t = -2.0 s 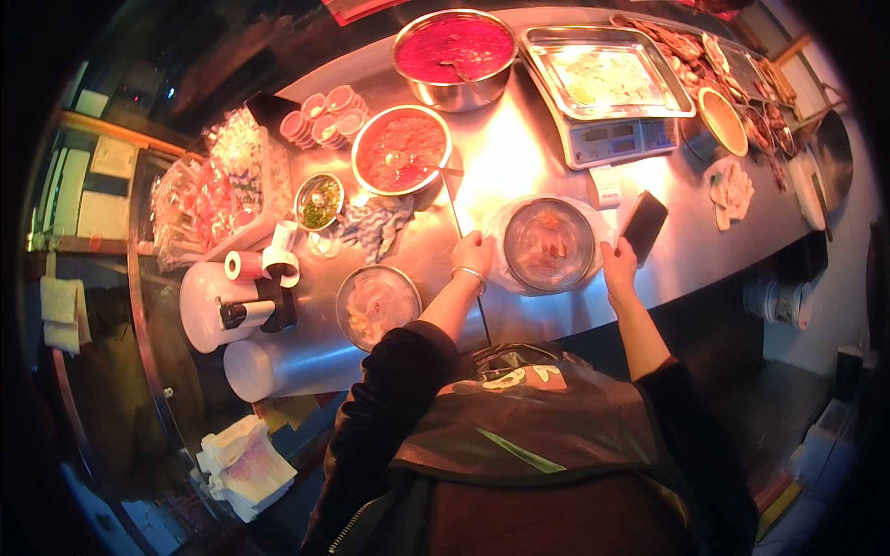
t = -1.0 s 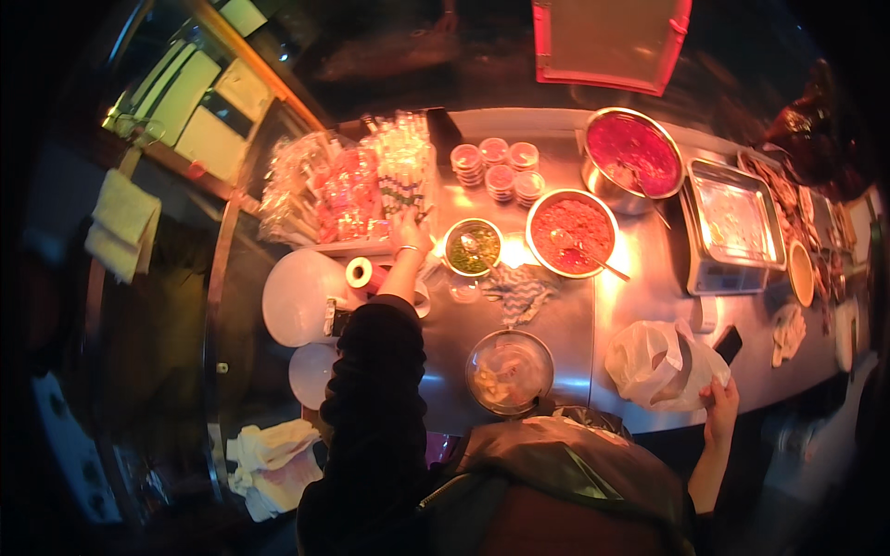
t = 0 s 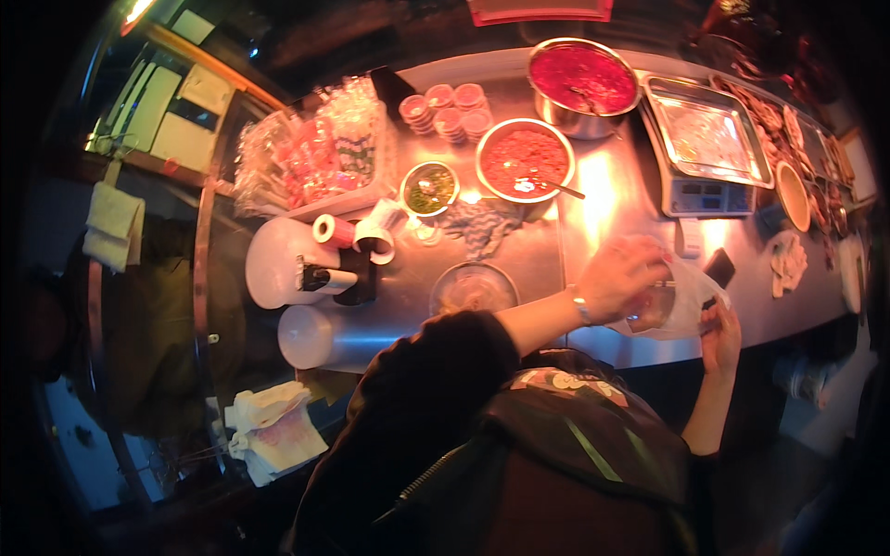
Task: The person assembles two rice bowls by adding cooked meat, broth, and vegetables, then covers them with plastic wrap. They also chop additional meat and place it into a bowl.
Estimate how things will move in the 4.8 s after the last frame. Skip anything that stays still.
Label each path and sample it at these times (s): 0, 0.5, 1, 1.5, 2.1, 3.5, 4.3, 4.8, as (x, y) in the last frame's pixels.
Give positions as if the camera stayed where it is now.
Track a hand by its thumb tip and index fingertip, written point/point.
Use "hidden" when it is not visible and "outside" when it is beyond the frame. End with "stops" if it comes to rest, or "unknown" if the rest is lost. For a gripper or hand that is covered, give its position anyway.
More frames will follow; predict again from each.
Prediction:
white plastic bag with red print: (665, 297) (630, 294) (622, 298) (626, 313) (612, 312) (484, 316) (503, 315) (506, 315)
wrapped chopsticks packet: (659, 284) (651, 286) (641, 292) hidden hidden hidden hidden hidden
left hand: (643, 296)/(657, 270) (646, 307)/(638, 263) (626, 335)/(614, 322) (647, 290)/(648, 279) (656, 295)/(653, 256) (508, 302)/(503, 308) (494, 288)/(488, 264) (484, 288)/(487, 277)
right hand: (721, 302)/(716, 297) (669, 298)/(665, 292) (667, 300)/(662, 302) (693, 300)/(686, 304) (687, 303)/(680, 300) (514, 289)/(500, 292) (533, 308)/(532, 302) (547, 274)/(544, 276)

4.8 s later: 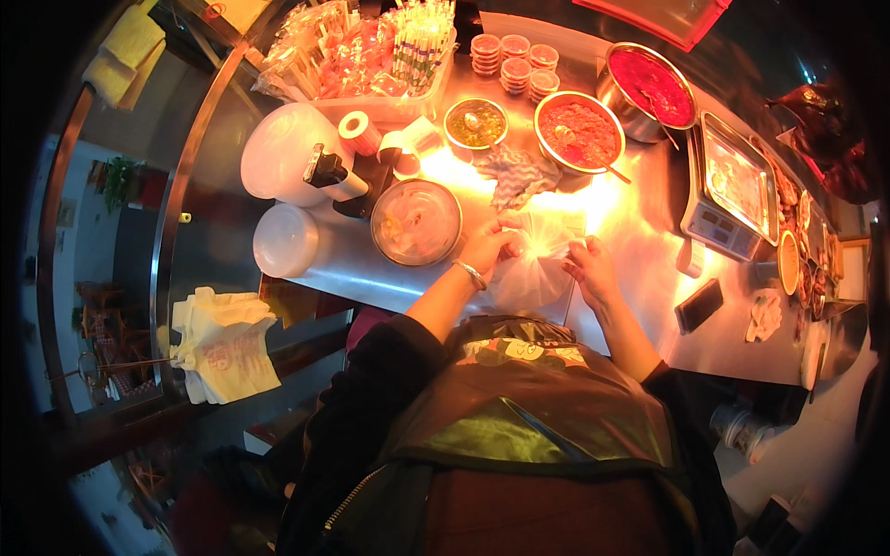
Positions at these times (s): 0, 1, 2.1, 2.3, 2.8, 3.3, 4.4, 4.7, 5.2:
white plastic bag with red print: (533, 267) (541, 267) (516, 276) (516, 276) (516, 276) (516, 276) (534, 264) (536, 259) (543, 242)
white paper receipt: (402, 149) (402, 149) (402, 149) (402, 149) (402, 149) (402, 149) (402, 149) (400, 151) (422, 158)
left hand: (510, 236)/(515, 226) (542, 237)/(535, 236) (385, 251)/(381, 240) (331, 212)/(327, 202) (348, 191)/(341, 181) (335, 192)/(334, 190) (529, 300)/(531, 291) (404, 177)/(407, 173) (414, 165)/(413, 149)
right hand: (574, 241)/(570, 243) (563, 230)/(563, 214) (586, 212)/(592, 206) (470, 155)/(474, 152) (334, 168)/(343, 168) (351, 183)/(343, 186) (543, 228)/(548, 227) (584, 236)/(583, 236) (569, 224)/(567, 198)

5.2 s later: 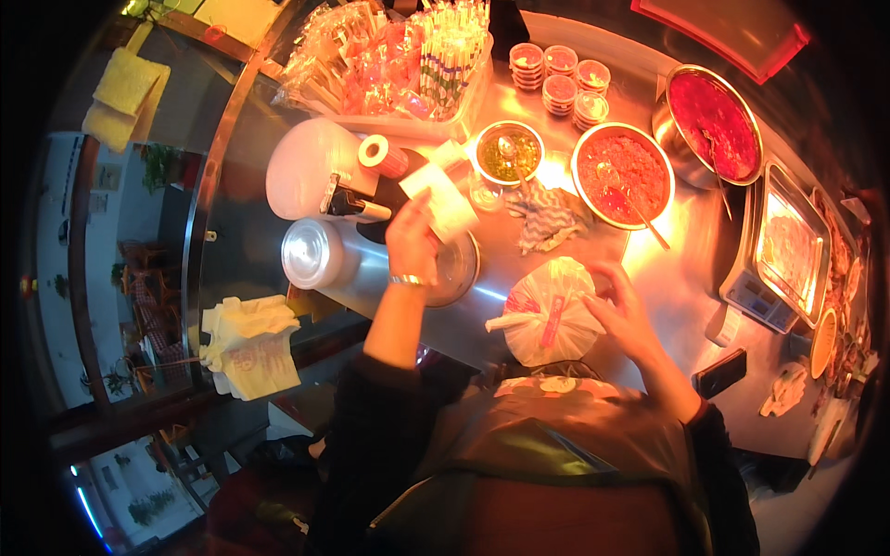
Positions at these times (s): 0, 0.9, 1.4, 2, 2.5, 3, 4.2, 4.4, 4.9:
white plastic bag with red print: (553, 313) (551, 309) (549, 304) (553, 312) (550, 319) (568, 302) (498, 501) (479, 523) (384, 519)
white paper receipt: (439, 200) (543, 311) (542, 279) (548, 336) (540, 286) (557, 285) (518, 528) (473, 519) (368, 516)
left hand: (429, 211)/(431, 189) (501, 321)/(501, 311) (576, 295)/(578, 290) (550, 275)/(564, 276) (558, 285)/(565, 281) (568, 324)/(557, 311) (516, 513)/(513, 506) (490, 530)/(486, 523) (377, 534)/(367, 529)
right hand: (583, 301)/(589, 268) (560, 328)/(549, 313) (558, 335)/(554, 326) (580, 300)/(578, 296) (564, 312)/(569, 305) (577, 280)/(585, 271) (520, 517)/(514, 507) (492, 530)/(486, 519) (382, 517)/(382, 516)

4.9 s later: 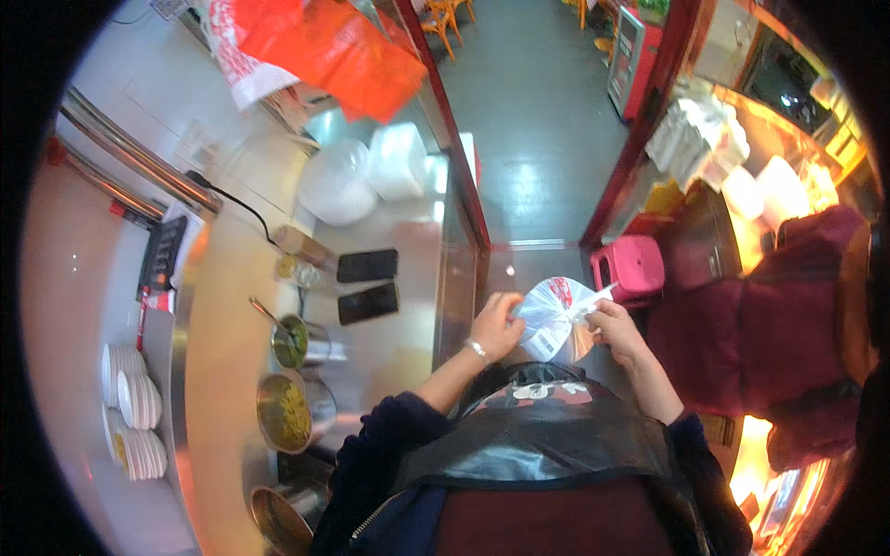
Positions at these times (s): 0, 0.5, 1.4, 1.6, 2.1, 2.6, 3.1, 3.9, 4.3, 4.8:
white plastic bag with red print: (556, 320) (555, 147) hidden hidden hidden hidden hidden hidden hidden hidden
white paper receipt: (598, 296) (532, 142) hidden hidden hidden hidden hidden hidden hidden hidden
left hand: (521, 319)/(519, 300) (449, 301)/(447, 300) (531, 375)/(534, 377) (536, 385)/(537, 387) (571, 461)/(577, 458) (616, 515)/(617, 510) (610, 548)/(610, 544) outside outside outside
right hand: (587, 316)/(584, 316) (542, 118)/(545, 117) (454, 132)/(458, 134) (494, 178)/(499, 176) (494, 296)/(491, 287) (470, 508)/(472, 505) unknown

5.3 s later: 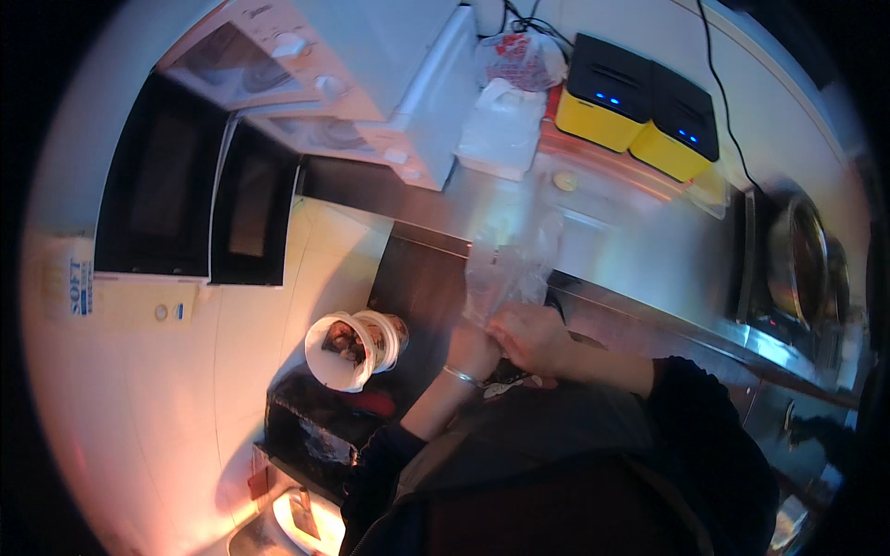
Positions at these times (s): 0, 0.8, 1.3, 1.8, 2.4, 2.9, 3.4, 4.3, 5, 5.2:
left hand: (499, 318)/(493, 292) (432, 220)/(477, 204) (514, 313)/(534, 302) (496, 436)/(511, 423) outside/(500, 555) outside outside/(460, 530) (446, 424)/(444, 406) (541, 480)/(540, 478) (536, 500)/(535, 495)
right hand: (500, 332)/(498, 325) (638, 258)/(621, 247) unknown

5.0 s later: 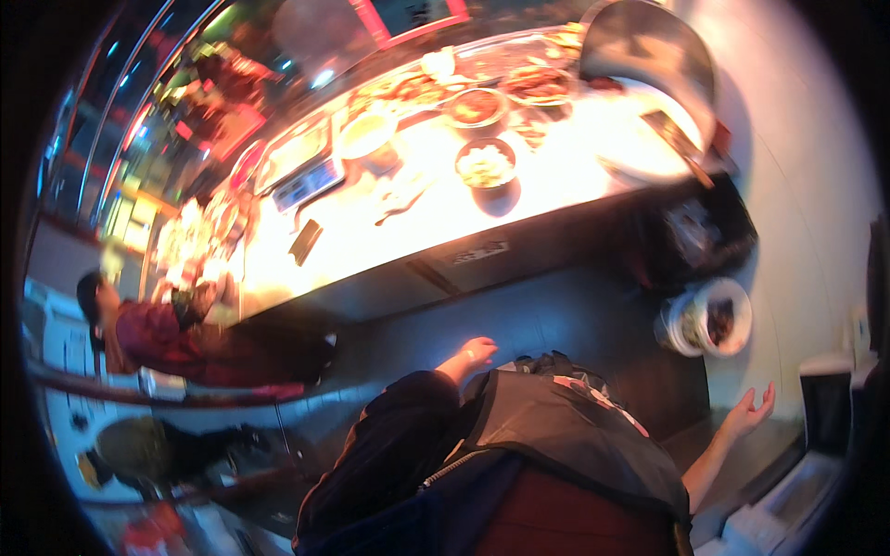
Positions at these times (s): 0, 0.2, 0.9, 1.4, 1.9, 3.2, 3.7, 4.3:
left hand: (494, 348)/(493, 344) (487, 330)/(487, 329) (514, 213)/(521, 217) (546, 145)/(555, 149) (593, 117)/(599, 124) (489, 108)/(482, 107) (457, 101)/(453, 102) (474, 82)/(473, 84)
right hand: (755, 395)/(772, 387) (721, 312)/(734, 298) (636, 145)/(635, 129) (589, 136)/(595, 118) (590, 127)/(594, 125) (598, 136)/(597, 135) (664, 161)/(664, 161) (694, 191)/(697, 181)

